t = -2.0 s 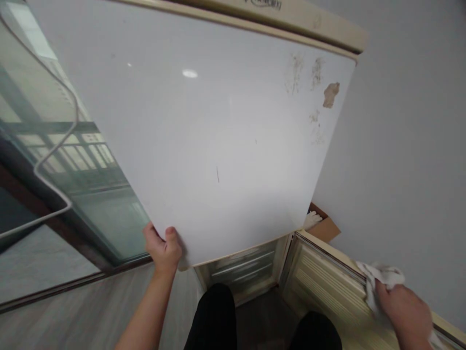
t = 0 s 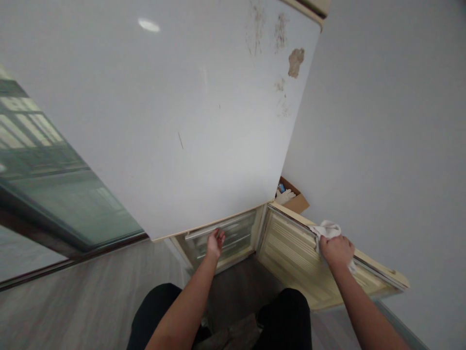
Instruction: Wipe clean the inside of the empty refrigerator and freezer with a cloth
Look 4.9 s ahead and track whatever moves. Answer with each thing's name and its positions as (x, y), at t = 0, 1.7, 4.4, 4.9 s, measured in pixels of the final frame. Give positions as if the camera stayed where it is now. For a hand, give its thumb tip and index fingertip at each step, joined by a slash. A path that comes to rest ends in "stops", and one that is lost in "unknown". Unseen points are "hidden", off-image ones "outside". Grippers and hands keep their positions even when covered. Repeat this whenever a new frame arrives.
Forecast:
white cleaning cloth: (328, 232) (251, 285) hidden hidden
white plastic freezer drawer: (221, 227) (224, 249) (231, 246) (230, 245)
left hand: (217, 231)/(216, 229) (244, 290)/(243, 272) (207, 269)/(204, 261) (205, 270)/(205, 259)
right hand: (324, 236)/(333, 241) (257, 280)/(255, 273) (208, 279)/(199, 267) (205, 271)/(195, 263)

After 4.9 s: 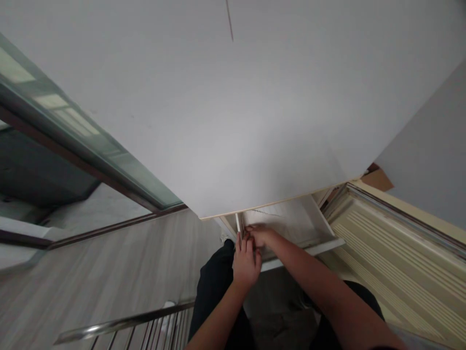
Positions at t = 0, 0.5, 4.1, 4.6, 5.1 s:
right hand: (253, 247)/(243, 237) (248, 221)/(251, 207) unknown

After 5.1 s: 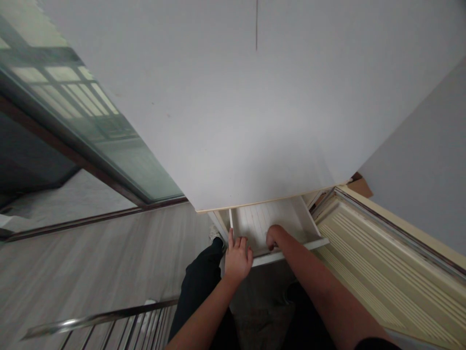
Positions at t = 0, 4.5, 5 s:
white cleaning cloth: hidden (296, 227) (252, 246)
right hand: (265, 248)/(266, 243) (291, 224)/(288, 220) (256, 256)/(255, 257)

